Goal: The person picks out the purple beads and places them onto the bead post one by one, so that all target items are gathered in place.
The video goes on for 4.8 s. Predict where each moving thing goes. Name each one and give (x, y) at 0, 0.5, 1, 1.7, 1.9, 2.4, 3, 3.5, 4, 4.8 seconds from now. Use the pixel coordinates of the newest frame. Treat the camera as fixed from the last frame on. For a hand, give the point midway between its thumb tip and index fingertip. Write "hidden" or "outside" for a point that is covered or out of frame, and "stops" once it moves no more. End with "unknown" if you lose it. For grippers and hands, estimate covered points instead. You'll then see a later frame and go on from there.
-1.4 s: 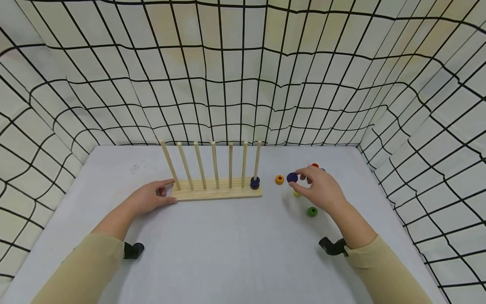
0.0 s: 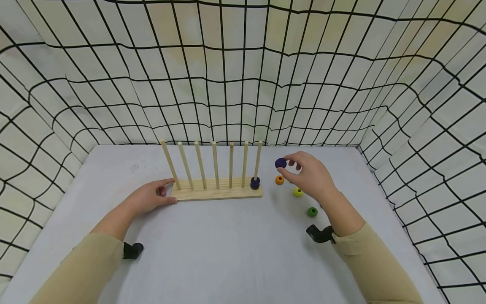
purple bead: (280, 163) (276, 155) (270, 145) (264, 139) (263, 139) (261, 142) (261, 143) (261, 144) (255, 177) (255, 177)
right hand: (271, 166) (267, 156) (262, 147) (255, 141) (253, 142) (250, 144) (251, 145) (251, 145) (254, 145) (261, 148)

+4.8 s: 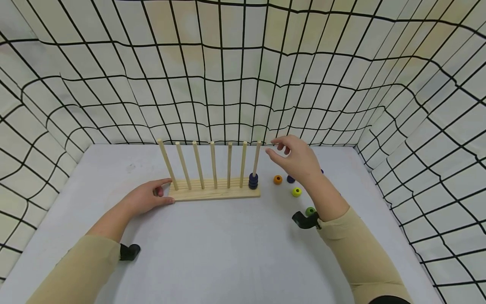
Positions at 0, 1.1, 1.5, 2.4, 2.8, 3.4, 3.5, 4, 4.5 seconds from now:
right hand: (260, 148) (285, 166) (294, 177) (315, 193) (315, 200) (312, 205) stops

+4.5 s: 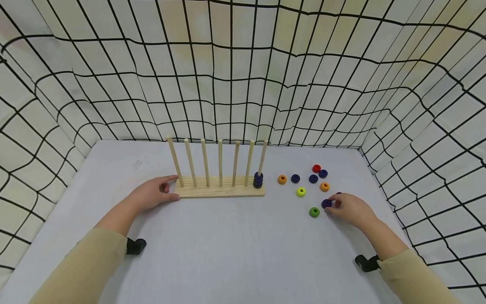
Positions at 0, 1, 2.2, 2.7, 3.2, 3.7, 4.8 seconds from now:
purple bead: (327, 203) (328, 197) (319, 188) (312, 184) (307, 180) (304, 179) (295, 171)
right hand: (316, 207) (318, 199) (310, 191) (303, 186) (298, 183) (294, 182) (285, 174)

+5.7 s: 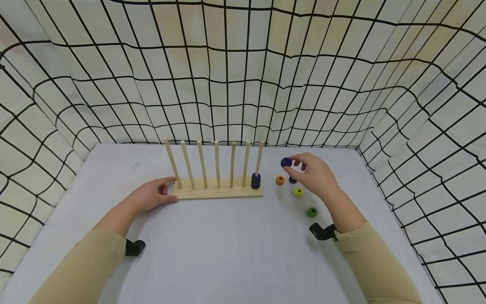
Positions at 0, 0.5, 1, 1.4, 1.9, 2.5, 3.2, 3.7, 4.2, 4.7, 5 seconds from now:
purple bead: (286, 162) (282, 157) (279, 150) (274, 143) (268, 139) (263, 137) (262, 140) (262, 142) (262, 144) (262, 144) (257, 173)
right hand: (277, 165) (273, 159) (271, 151) (266, 145) (259, 141) (254, 140) (254, 142) (253, 145) stops

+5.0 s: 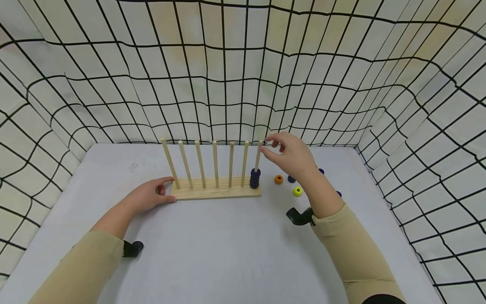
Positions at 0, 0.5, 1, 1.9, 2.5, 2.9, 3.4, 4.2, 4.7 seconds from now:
right hand: (254, 146) (256, 147) (262, 152) (279, 162) (294, 170) (304, 174) (316, 183) (326, 191) (327, 194)

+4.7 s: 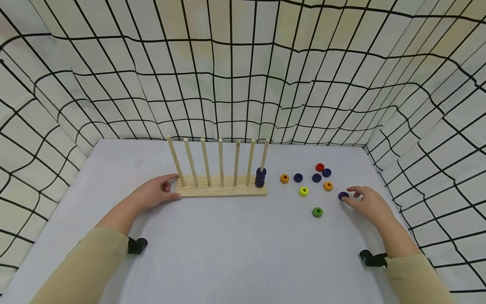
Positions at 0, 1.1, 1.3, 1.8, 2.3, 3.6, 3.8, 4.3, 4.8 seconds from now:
purple bead: (343, 197) (343, 196) (343, 196) (343, 192) (342, 189) (327, 181) (324, 180) (321, 177) (316, 174)
right hand: (334, 194) (333, 197) (333, 196) (333, 193) (331, 191) (317, 183) (315, 181) (312, 178) (308, 176)

